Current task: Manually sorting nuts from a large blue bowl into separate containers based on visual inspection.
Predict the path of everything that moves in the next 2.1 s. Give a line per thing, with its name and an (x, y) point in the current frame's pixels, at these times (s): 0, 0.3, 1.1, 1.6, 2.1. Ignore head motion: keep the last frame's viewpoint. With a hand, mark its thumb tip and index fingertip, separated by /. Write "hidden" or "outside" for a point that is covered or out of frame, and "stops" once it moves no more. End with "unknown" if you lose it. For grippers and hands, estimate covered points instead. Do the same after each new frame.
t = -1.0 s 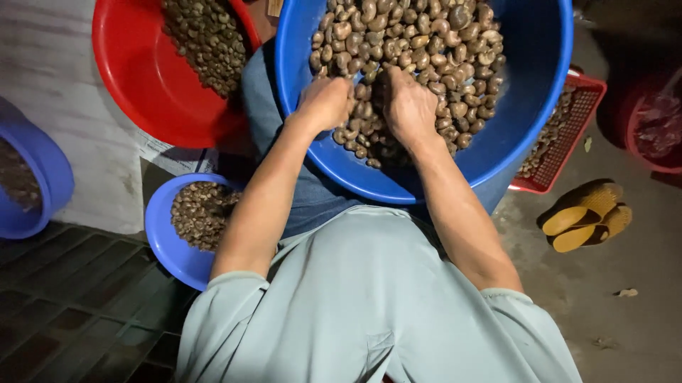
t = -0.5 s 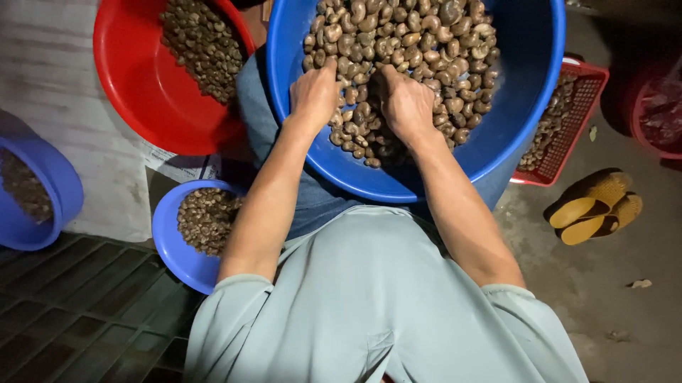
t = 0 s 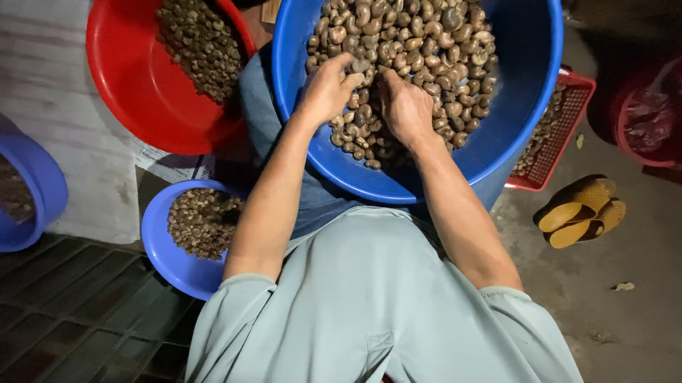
handful of brown cashew nuts: (355, 67) (329, 74) (308, 65) (311, 64) (314, 67)
left hand: (359, 80)/(350, 57) (336, 53)/(344, 32) (310, 37)/(318, 27) (315, 39)/(319, 22) (318, 43)/(325, 27)
right hand: (385, 90)/(385, 73) (378, 89)/(381, 81) (343, 97)/(347, 101) (358, 75)/(355, 83) (346, 93)/(351, 96)

